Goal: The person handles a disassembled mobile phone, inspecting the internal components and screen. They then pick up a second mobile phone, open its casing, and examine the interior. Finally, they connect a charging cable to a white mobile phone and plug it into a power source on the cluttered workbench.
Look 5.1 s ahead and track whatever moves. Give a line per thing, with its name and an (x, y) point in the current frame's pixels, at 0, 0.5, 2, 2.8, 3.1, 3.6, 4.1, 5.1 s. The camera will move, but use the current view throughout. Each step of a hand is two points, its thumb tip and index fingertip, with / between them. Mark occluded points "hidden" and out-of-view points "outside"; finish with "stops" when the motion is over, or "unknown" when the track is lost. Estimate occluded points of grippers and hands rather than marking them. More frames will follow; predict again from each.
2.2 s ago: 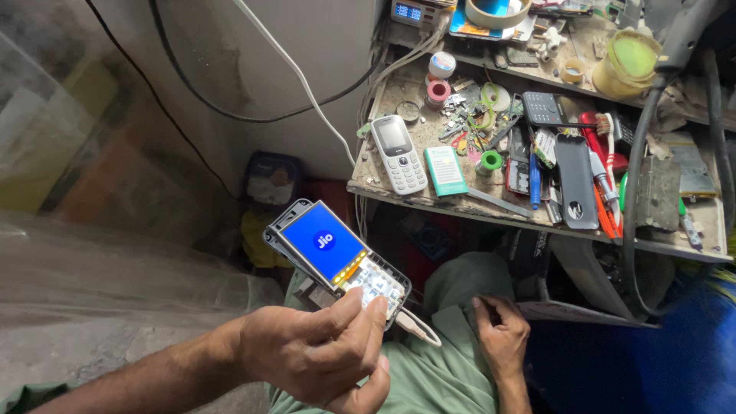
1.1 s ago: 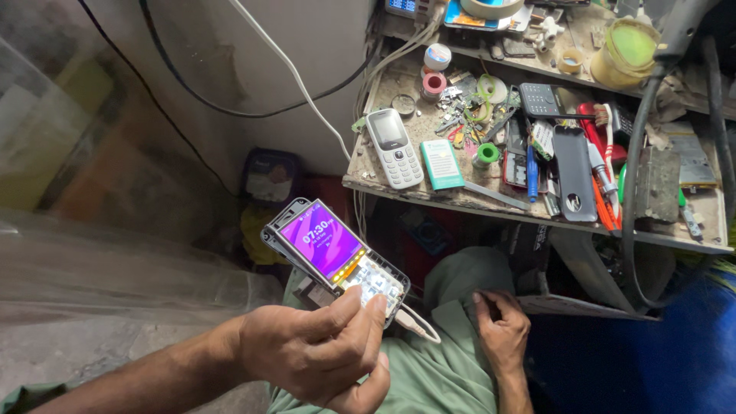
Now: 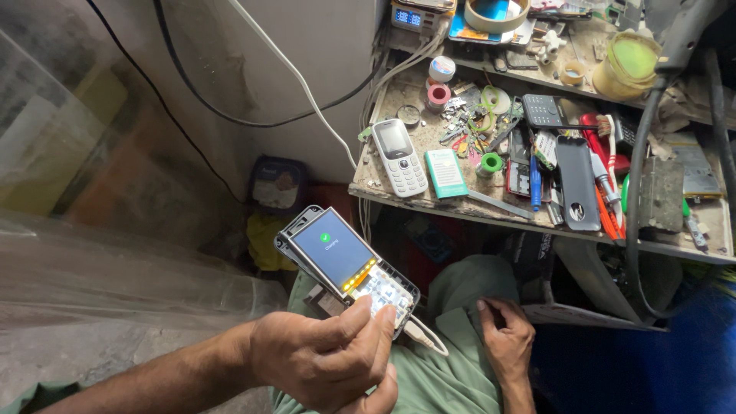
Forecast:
disassembled phone body with exposed screen and keypad board: (346, 269) (347, 268) (342, 260) (337, 268) (330, 262) (358, 269) (417, 267) (587, 296)
silver-gray phone battery: (329, 302) (329, 302) (325, 288) (314, 291) (305, 286) (342, 279) (381, 271) (474, 129)
white charging cable: (424, 336) (425, 335) (415, 315) (414, 316) (406, 316) hidden hidden hidden
left hand: (379, 371)/(378, 354) (382, 376)/(377, 355) (375, 326)/(378, 334) (380, 325)/(375, 331) (362, 318)/(365, 320) (369, 315)/(334, 309) (412, 333)/(413, 333) (493, 106)/(483, 59)
right hand: (481, 303)/(486, 298) (481, 303)/(486, 298) (478, 308)/(474, 300) (389, 311)/(400, 303) (392, 311)/(403, 308) (414, 297)/(427, 267) (455, 282)/(428, 275) (611, 336)/(594, 311)

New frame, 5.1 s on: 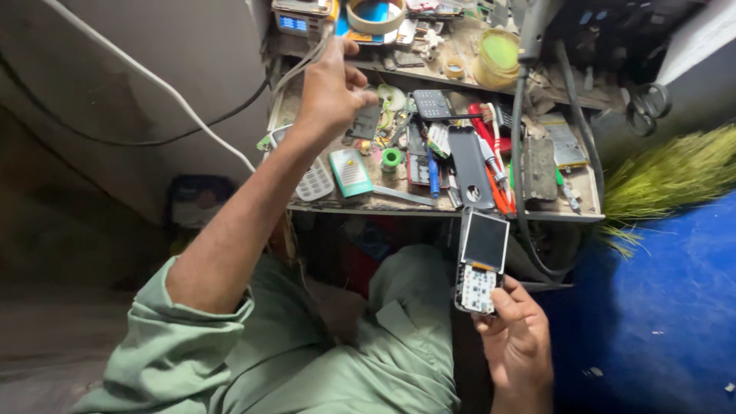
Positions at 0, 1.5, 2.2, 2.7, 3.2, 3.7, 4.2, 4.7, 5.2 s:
disassembled phone body with exposed screen and keypad board: (481, 262) (310, 293) (281, 308) (298, 296) (332, 233) (336, 231) (353, 223) (352, 207) (356, 205)
green and white phone battery: (351, 171) (351, 171) (347, 164) (652, 323) (690, 387) (626, 335) (661, 342) (675, 360) (662, 347)
left hand: (373, 96)/(354, 51) (312, 310)/(322, 278) (284, 328)/(293, 293) (304, 310)/(310, 279) (340, 251)/(340, 215) (342, 249)/(342, 213) (359, 256)/(359, 204) (360, 236)/(357, 191) (360, 230)/(359, 193)
right hand: (501, 294)/(488, 274) (351, 306)/(356, 280) (352, 168)/(361, 156) (669, 351)/(646, 342) (695, 389)/(695, 371) (639, 339)/(623, 327) (677, 354)/(653, 333) (669, 371)/(666, 355) (651, 365)/(650, 345)

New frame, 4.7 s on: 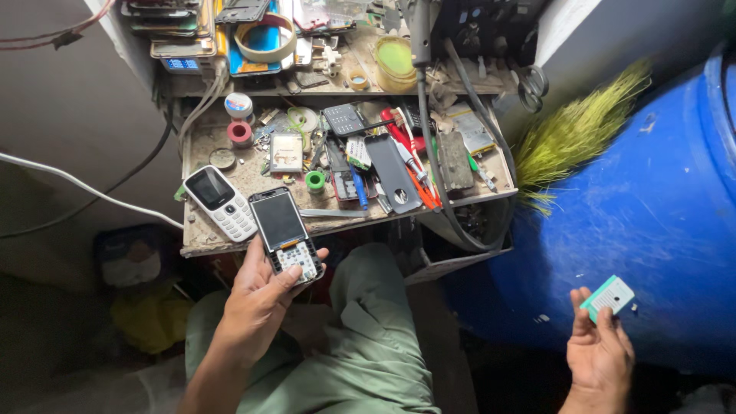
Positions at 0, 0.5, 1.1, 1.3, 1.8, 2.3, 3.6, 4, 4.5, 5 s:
disassembled phone body with exposed screen and keypad board: (285, 237) (290, 233) (288, 237) (288, 236) (288, 235) (301, 255) (295, 313) (294, 321) (293, 328) (274, 336)
green and white phone battery: (607, 299) (595, 292) (514, 178) (499, 152) (468, 155) stops
left hand: (299, 266)/(288, 219) (299, 258)/(293, 218) (294, 263)/(292, 227) (295, 261)/(292, 227) (294, 261)/(277, 217) (300, 290)/(285, 238) (279, 323)/(290, 296) (277, 329)/(289, 304) (273, 338)/(283, 312) (257, 344)/(270, 316)
right hand: (605, 310)/(601, 295) (590, 309)/(587, 290) (522, 194)/(521, 183) (507, 161)/(507, 152) (487, 156)/(490, 149) (326, 248)/(317, 238) (292, 337)/(283, 277) (323, 336)/(298, 281) (300, 350)/(284, 288) (366, 151)/(373, 137)

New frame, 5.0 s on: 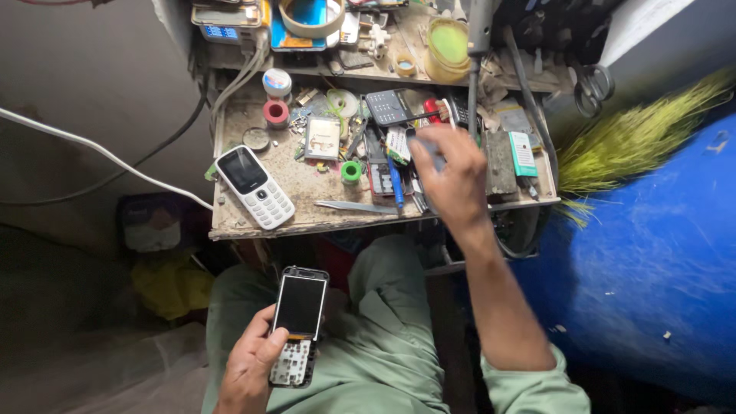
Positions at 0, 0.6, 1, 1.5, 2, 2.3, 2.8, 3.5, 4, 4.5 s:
disassembled phone body with exposed screen and keypad board: (297, 325) (289, 328) (284, 327) (284, 326) (284, 314) (288, 312) (288, 307) (292, 305) (299, 322) (308, 331)
black phone front cover with keypad: (398, 107) (397, 122) (396, 132) (398, 122) (397, 156) (332, 262) (300, 304) (300, 303) (311, 318) (317, 328)
left hand: (280, 332)/(293, 305) (276, 334)/(291, 305) (270, 331)/(286, 307) (273, 329)/(287, 308) (243, 320)/(283, 286) (247, 318)/(288, 285) (236, 325)/(289, 286) (252, 316)/(289, 281) (282, 329)/(306, 292) (301, 338)/(321, 309)
right hand: (412, 147)/(420, 134) (379, 118)/(388, 120) (405, 122)/(395, 104) (402, 148)/(366, 101) (388, 217)/(341, 183) (338, 349)/(287, 339) (312, 378)/(253, 372) (312, 378)/(262, 372) (327, 287)/(320, 265) (329, 287)/(317, 282)

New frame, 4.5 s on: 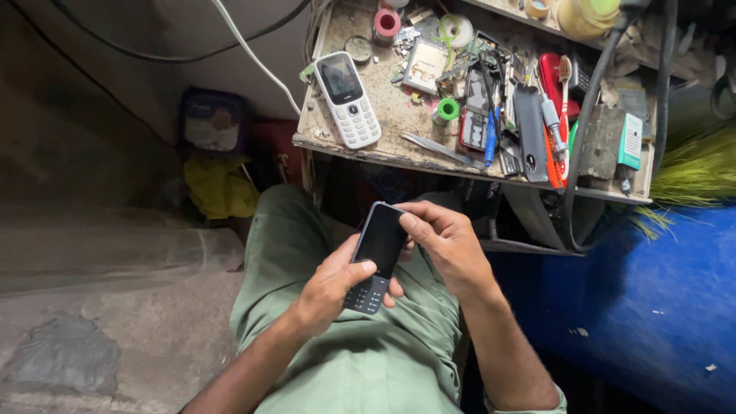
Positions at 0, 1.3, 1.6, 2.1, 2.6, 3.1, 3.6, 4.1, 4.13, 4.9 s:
disassembled phone body with exposed screen and keypad board: (374, 256) (370, 232) (369, 231) (369, 229) (360, 225) (398, 132) (422, 103) (420, 110) stops
black phone front cover with keypad: (375, 258) (370, 234) (370, 232) (370, 231) (478, 227) (519, 250) (505, 252) (408, 235) (402, 237) (376, 269)
left hand: (368, 261)/(388, 239) (342, 240)/(367, 218) (348, 240)/(364, 203) (346, 242)/(365, 201) (347, 230)/(368, 199) (418, 173)/(371, 83) (441, 129)/(410, 53) (419, 230)/(394, 166) (410, 224)/(390, 168) (362, 232)/(398, 231)
right hand: (406, 220)/(391, 212) (358, 293)/(396, 237) (359, 288)/(392, 235) (378, 277)/(402, 237) (490, 271)/(496, 242) (526, 287)/(529, 264) (513, 289)/(517, 266) (420, 271)/(429, 253) (410, 275)/(419, 256) (446, 314)/(444, 315)

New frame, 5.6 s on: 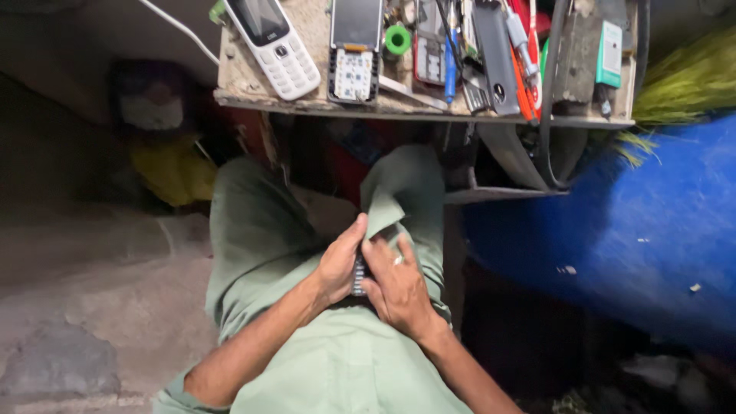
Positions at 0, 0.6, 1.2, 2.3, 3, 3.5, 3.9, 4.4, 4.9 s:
black phone front cover with keypad: (361, 262) (364, 257) (350, 257) (329, 238) (351, 285) (352, 249) (362, 264) (349, 251) (356, 235)
left hand: (360, 218)/(388, 229) (352, 218)/(386, 228) (343, 209)/(373, 215) (307, 198)/(334, 183) (291, 245)/(364, 188) (293, 193)/(354, 157) (357, 245)/(354, 170) (349, 216)/(354, 189) (366, 236)/(318, 150)
right hand: (365, 279)/(370, 241) (370, 266)/(378, 227) (361, 274)/(356, 240) (378, 260)/(373, 245) (435, 235)/(430, 224) (408, 259)/(351, 259) (419, 280)/(352, 271) (395, 268)/(339, 247) (409, 255)/(352, 242)

